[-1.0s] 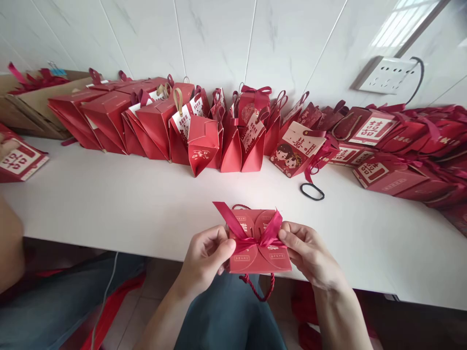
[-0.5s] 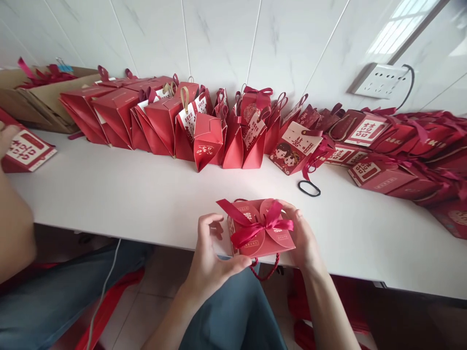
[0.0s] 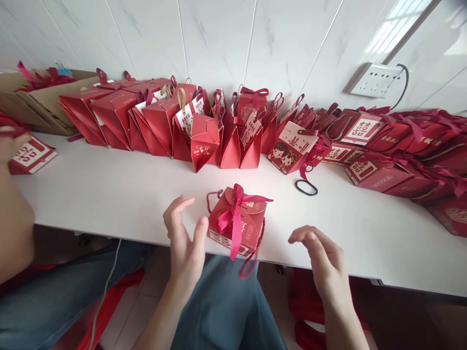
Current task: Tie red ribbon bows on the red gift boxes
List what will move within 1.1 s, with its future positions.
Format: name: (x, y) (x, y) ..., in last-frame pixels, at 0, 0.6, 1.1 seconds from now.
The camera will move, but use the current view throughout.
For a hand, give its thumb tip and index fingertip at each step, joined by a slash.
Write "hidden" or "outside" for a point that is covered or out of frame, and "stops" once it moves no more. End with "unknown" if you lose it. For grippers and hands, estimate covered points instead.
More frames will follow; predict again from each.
red gift box with ribbon bow and cord handles: (237, 223) (240, 232) (241, 236)
left hand: (198, 215)/(192, 200) (214, 212)/(224, 209) (220, 255)/(233, 248)
right hand: (308, 234)/(296, 248) (262, 287)/(278, 236) (248, 267)/(271, 207)

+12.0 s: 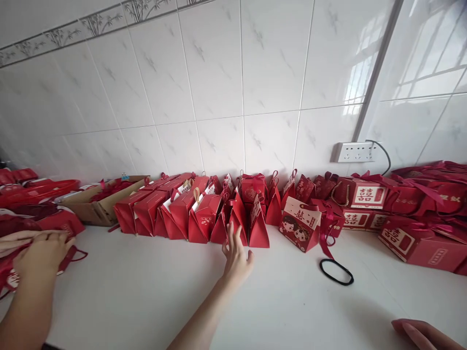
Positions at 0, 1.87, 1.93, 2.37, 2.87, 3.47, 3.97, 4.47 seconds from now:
red gift box with satin ribbon and white label: (419, 244) (406, 243) (402, 243) (352, 271) (284, 309) (271, 296) (274, 289) (264, 271)
left hand: (244, 252)/(241, 229) (264, 266)/(274, 269) (266, 267)/(275, 270) (274, 271)/(280, 273) (252, 256)/(260, 259) (250, 250)/(261, 257) (257, 262)/(255, 266) (246, 243)/(242, 265)

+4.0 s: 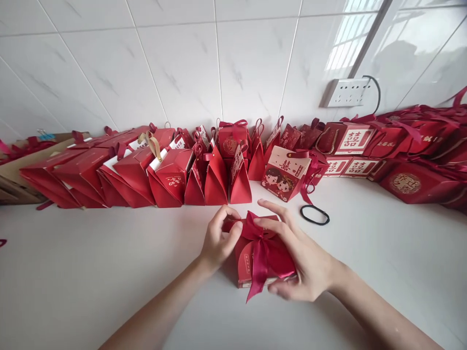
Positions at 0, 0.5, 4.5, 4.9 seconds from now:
red gift box with satin ribbon and white label: (263, 253) (248, 232) (233, 234) (236, 239)
left hand: (238, 220)/(236, 225) (223, 202)/(220, 226) (216, 208)/(216, 225) (224, 213)/(222, 233)
right hand: (271, 283)/(258, 218) (270, 232)/(290, 254) unknown

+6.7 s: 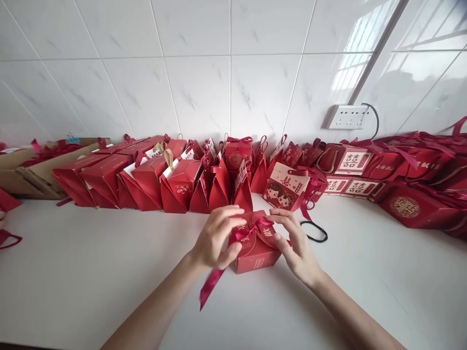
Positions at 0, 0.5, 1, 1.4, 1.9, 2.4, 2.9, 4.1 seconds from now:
left hand: (240, 238)/(246, 225) (238, 240)/(245, 237) (230, 222)/(220, 231) (240, 232)/(226, 245) (236, 236)/(229, 246) (232, 243)/(219, 246) (221, 253)/(210, 253) (235, 238)/(218, 244)
right hand: (274, 232)/(266, 221) (266, 251)/(263, 232) (280, 226)/(286, 245) (269, 237)/(289, 255) (277, 244)/(292, 257) (280, 249)/(296, 257) (284, 252)/(297, 257) (274, 257)/(288, 261)

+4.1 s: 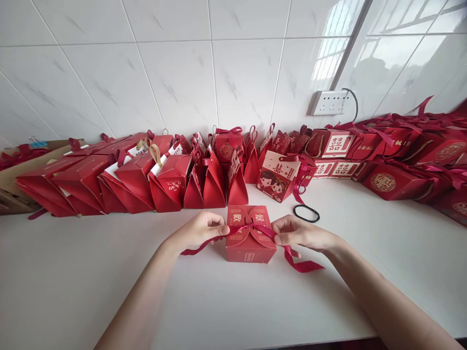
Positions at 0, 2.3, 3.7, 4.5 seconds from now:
red gift box with satin ribbon and white label: (250, 234) (250, 244) (255, 238) (254, 240)
right hand: (273, 242)/(286, 244) (244, 220)/(244, 226) (249, 213)/(248, 214) (248, 213)/(246, 215)

